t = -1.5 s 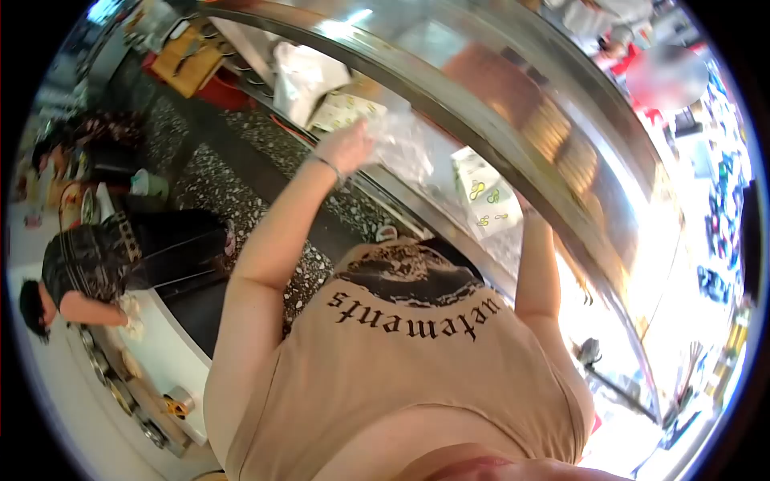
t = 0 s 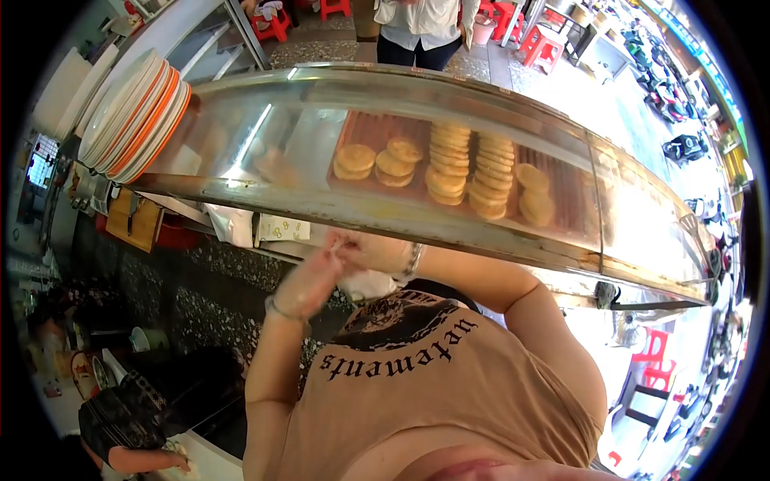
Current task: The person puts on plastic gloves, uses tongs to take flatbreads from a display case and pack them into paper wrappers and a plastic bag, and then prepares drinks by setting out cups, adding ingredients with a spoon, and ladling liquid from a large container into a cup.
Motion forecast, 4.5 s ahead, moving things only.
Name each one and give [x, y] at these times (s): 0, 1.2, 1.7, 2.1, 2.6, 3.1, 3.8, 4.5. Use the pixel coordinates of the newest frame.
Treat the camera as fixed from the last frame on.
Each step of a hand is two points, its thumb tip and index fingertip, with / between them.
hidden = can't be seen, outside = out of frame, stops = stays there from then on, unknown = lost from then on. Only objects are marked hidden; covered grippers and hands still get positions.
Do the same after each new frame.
clear plastic carrier bag: [365, 279] [441, 40] [484, 49] hidden hidden hidden hidden hidden
printed paper wrapper with flatbread: [367, 285] [446, 51] [489, 53] hidden hidden hidden hidden hidden
left hand: [344, 258]/[358, 250] [451, 8]/[436, 3] [504, 46]/[496, 27] [579, 213]/[616, 151] [175, 464]/[139, 420] [108, 419]/[85, 381] [72, 348]/[69, 322] [38, 299]/[40, 295]
right hand: [338, 252]/[330, 245] [503, 280]/[494, 273] [522, 280]/[517, 272] [480, 281]/[474, 276] [268, 333]/[270, 326] [173, 333]/[176, 329] [135, 291]/[137, 291] [93, 279]/[95, 279]

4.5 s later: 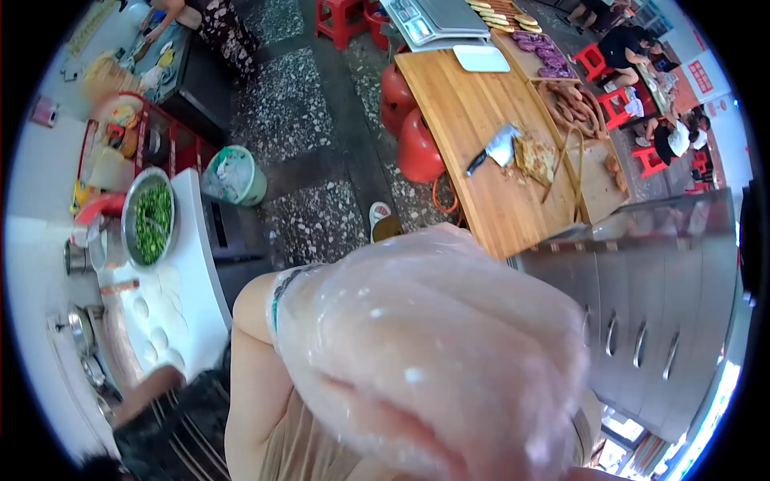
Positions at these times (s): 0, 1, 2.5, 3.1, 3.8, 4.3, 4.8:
left hand: outside/[470, 463] outside outside outside outside stops
right hand: [432, 245]/[426, 238] outside outside outside outside outside outside

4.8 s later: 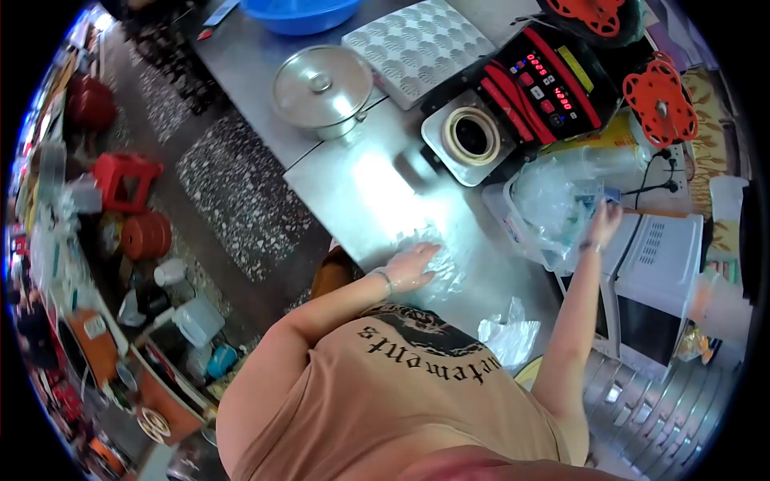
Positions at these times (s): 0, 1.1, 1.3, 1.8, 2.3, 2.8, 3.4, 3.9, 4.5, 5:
flat clear plastic bags: [433, 259] [419, 266] stops
stack of clear plastic cups: hidden [646, 173] [651, 197] [606, 247] [618, 316] [631, 322] [620, 364] [612, 360] [604, 276] [601, 258]
left hand: [432, 276]/[436, 248] [433, 251]/[439, 231] [454, 251]/[460, 234] [553, 234]/[550, 192] [641, 193]/[643, 155] [619, 304]/[622, 300] [597, 364]/[600, 361] [588, 348]/[591, 343] [587, 270]/[586, 262] [583, 247]/[582, 250]
right hand: [600, 202]/[614, 207] [647, 169]/[648, 181] [664, 208]/[663, 203] [621, 254]/[616, 245] [627, 334]/[629, 318] [628, 334]/[631, 315] [616, 376]/[624, 350] [613, 384]/[625, 364] [622, 296]/[624, 274] [632, 286]/[632, 270]

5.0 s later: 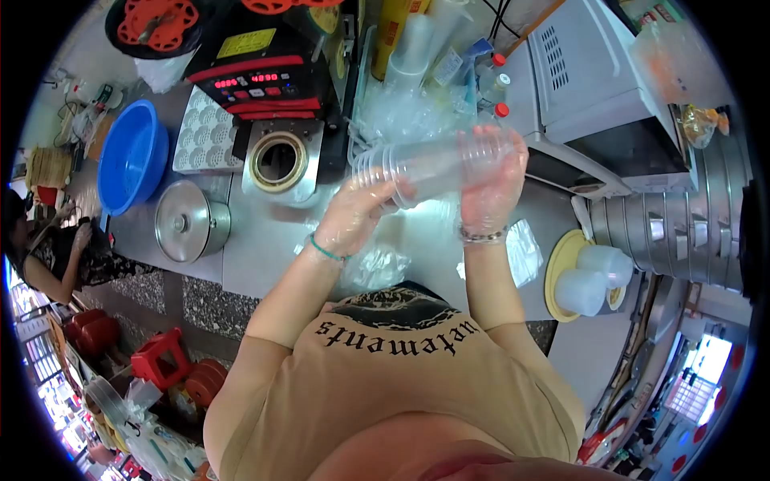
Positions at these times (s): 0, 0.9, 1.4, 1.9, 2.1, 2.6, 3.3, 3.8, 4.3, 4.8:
stack of clear plastic cups: [433, 166] [367, 192] [354, 380] outside outside outside outside outside outside outside
left hand: [392, 181]/[405, 178] [333, 214]/[344, 220] [354, 393]/[362, 387] outside outside outside outside outside outside outside
right hand: [509, 156]/[506, 129] [432, 71]/[448, 48] [379, 387]/[333, 356] outside outside outside outside outside outside outside

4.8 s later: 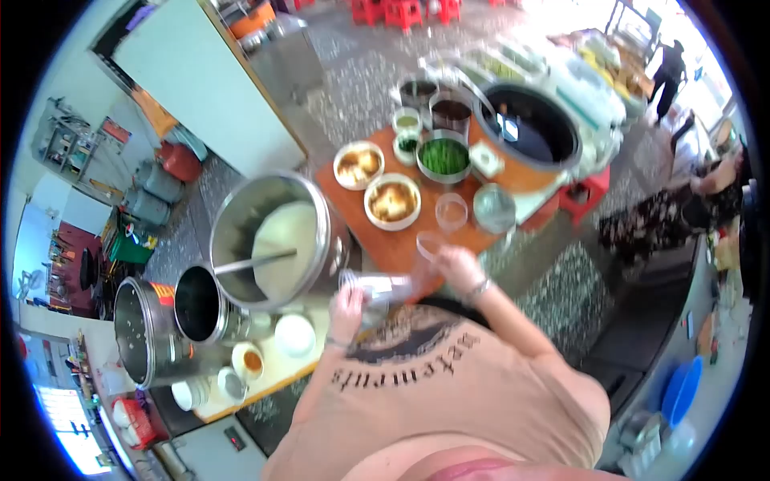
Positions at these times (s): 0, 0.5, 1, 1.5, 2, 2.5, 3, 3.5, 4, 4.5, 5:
stack of clear plastic cups: [377, 287] [386, 290] [383, 289] [386, 290] [386, 285] [392, 293] [391, 289] [393, 290] [395, 281] [362, 282] hidden
clear plastic cup: [426, 259] [485, 196] [430, 245] [424, 238] stops
clear plastic cup: hidden hidden hidden hidden hidden hidden hidden hidden hidden [409, 286] [390, 271]
left hand: [358, 289]/[363, 294] [368, 291]/[371, 297] [370, 291]/[372, 296] [374, 290]/[375, 295] [381, 295]/[390, 291] [381, 291]/[387, 291] [375, 290]/[378, 290] [381, 295]/[384, 288] [385, 290]/[390, 280] [343, 286]/[350, 275] [364, 299]/[365, 291]
right hand: [435, 267]/[439, 266] [493, 223]/[495, 218] [436, 264]/[439, 260] [428, 254]/[433, 250] [392, 298]/[382, 254] [405, 316]/[398, 281] [472, 256]/[478, 253] [464, 252]/[466, 244] [418, 289]/[417, 243] [409, 311]/[401, 267] [400, 283]/[404, 275]

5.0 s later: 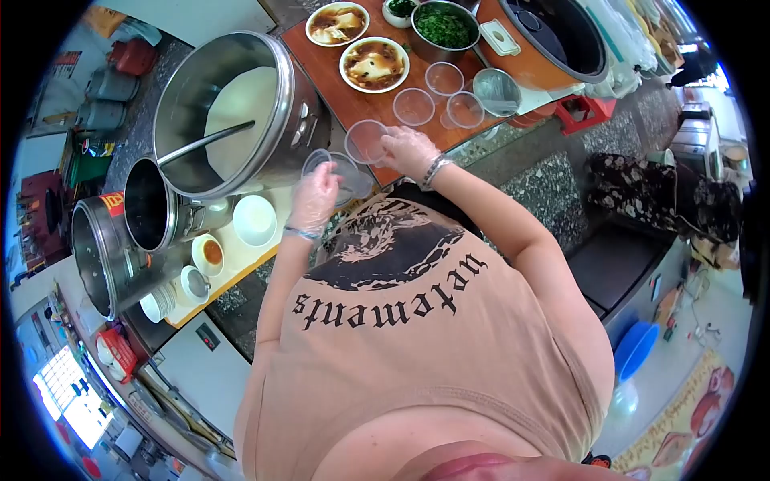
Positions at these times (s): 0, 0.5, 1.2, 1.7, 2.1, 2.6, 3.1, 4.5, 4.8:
clear plastic cup: [368, 143] [383, 149] [351, 161] hidden hidden hidden hidden hidden hidden
clear plastic cup: [336, 176] [335, 179] [332, 173] [213, 265] [220, 261] [237, 254] [240, 250] [282, 204] [283, 203]
metal spoon: hidden hidden hidden [319, 190] [339, 185] [332, 179] [331, 192] [330, 191] [334, 184]
left hand: [333, 177]/[334, 168] [338, 185]/[340, 174] [360, 192]/[329, 146] [232, 269]/[197, 259] [238, 275]/[205, 249] [256, 270]/[220, 241] [258, 266]/[224, 236] [298, 216]/[275, 204] [296, 219]/[289, 217]
right hand: [380, 159]/[385, 149] [397, 163]/[399, 156] [346, 206]/[329, 144] [337, 199]/[349, 183] [352, 203]/[354, 196] [348, 181]/[352, 179] [355, 202]/[362, 200] [345, 197]/[352, 195] [340, 192]/[349, 192]

